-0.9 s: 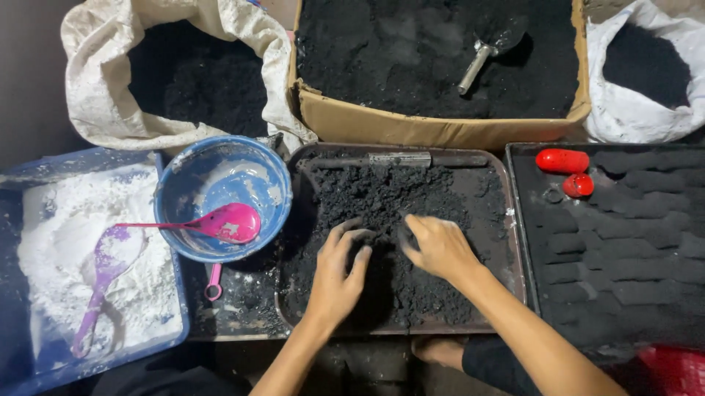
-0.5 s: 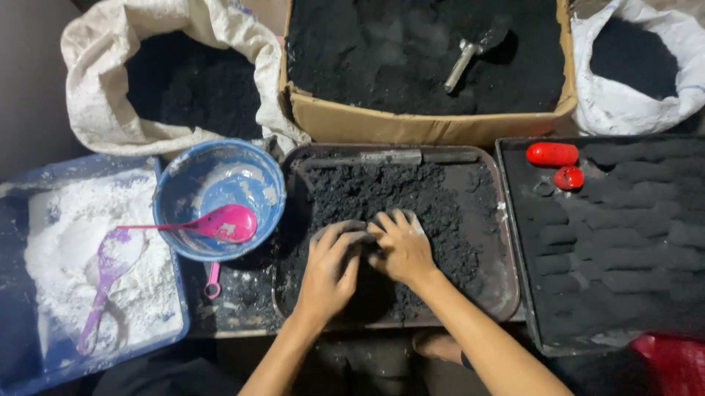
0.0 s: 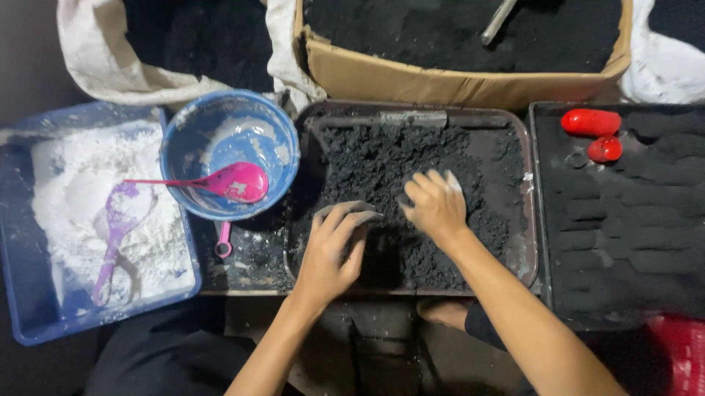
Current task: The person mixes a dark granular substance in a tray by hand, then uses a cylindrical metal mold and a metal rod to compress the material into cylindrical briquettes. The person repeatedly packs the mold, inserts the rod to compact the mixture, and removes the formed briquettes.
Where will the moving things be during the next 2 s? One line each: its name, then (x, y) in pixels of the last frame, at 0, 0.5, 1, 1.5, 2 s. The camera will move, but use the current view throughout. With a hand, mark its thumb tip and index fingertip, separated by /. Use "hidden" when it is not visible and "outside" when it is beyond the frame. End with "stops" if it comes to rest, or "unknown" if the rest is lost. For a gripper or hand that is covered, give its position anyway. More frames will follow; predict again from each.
left hand: (362, 226)/(380, 217) (379, 235)/(401, 217) (376, 221)/(392, 200) (371, 246)/(394, 219) (370, 250)/(391, 227)
right hand: (404, 207)/(411, 197) (405, 166)/(420, 159) (398, 166)/(438, 153) (414, 225)/(417, 195) (400, 175)/(416, 179)

